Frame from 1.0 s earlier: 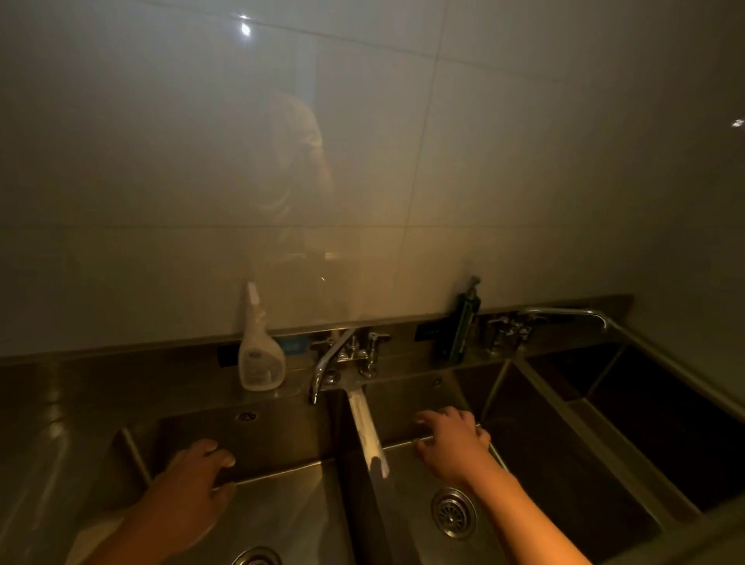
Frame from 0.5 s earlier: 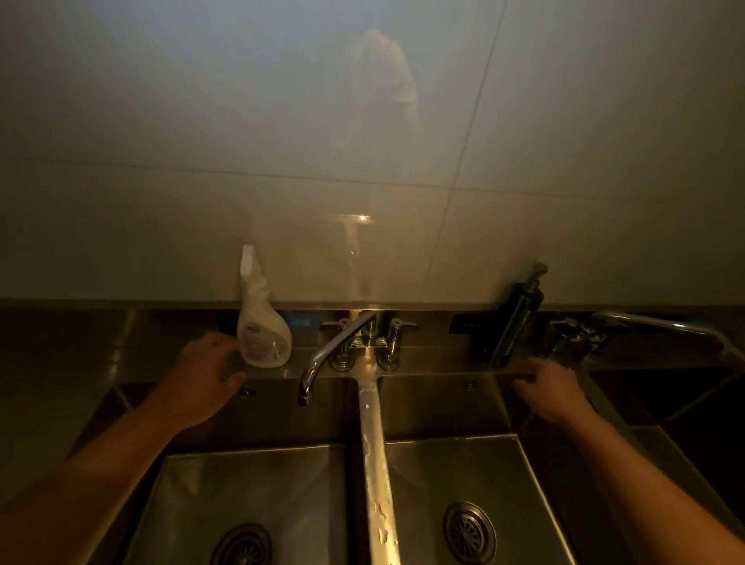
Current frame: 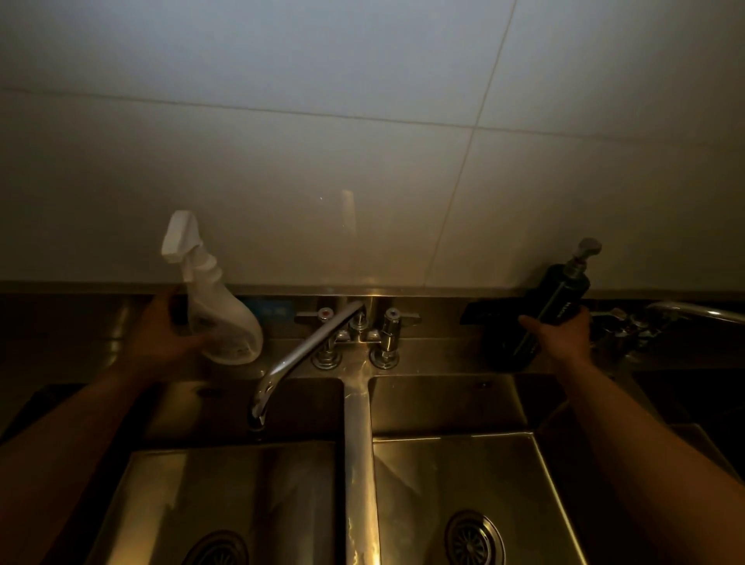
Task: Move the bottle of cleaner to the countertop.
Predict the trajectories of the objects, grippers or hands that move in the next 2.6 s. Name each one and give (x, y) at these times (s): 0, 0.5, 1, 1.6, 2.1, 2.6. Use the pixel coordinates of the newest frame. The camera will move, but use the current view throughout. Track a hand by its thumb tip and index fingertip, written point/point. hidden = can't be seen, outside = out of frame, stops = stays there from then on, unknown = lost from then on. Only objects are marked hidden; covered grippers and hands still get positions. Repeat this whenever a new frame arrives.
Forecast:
white spray bottle: (214, 303) (211, 308) (137, 331) outside outside outside
dark green pump bottle: (549, 310) (553, 307) (462, 385) outside outside outside
left hand: (222, 341)/(201, 298) (226, 328)/(200, 291) (186, 340)/(151, 311) outside outside outside
right hand: (519, 318)/(567, 306) (525, 312)/(556, 301) (433, 400)/(466, 355) outside/(8, 534) outside outside

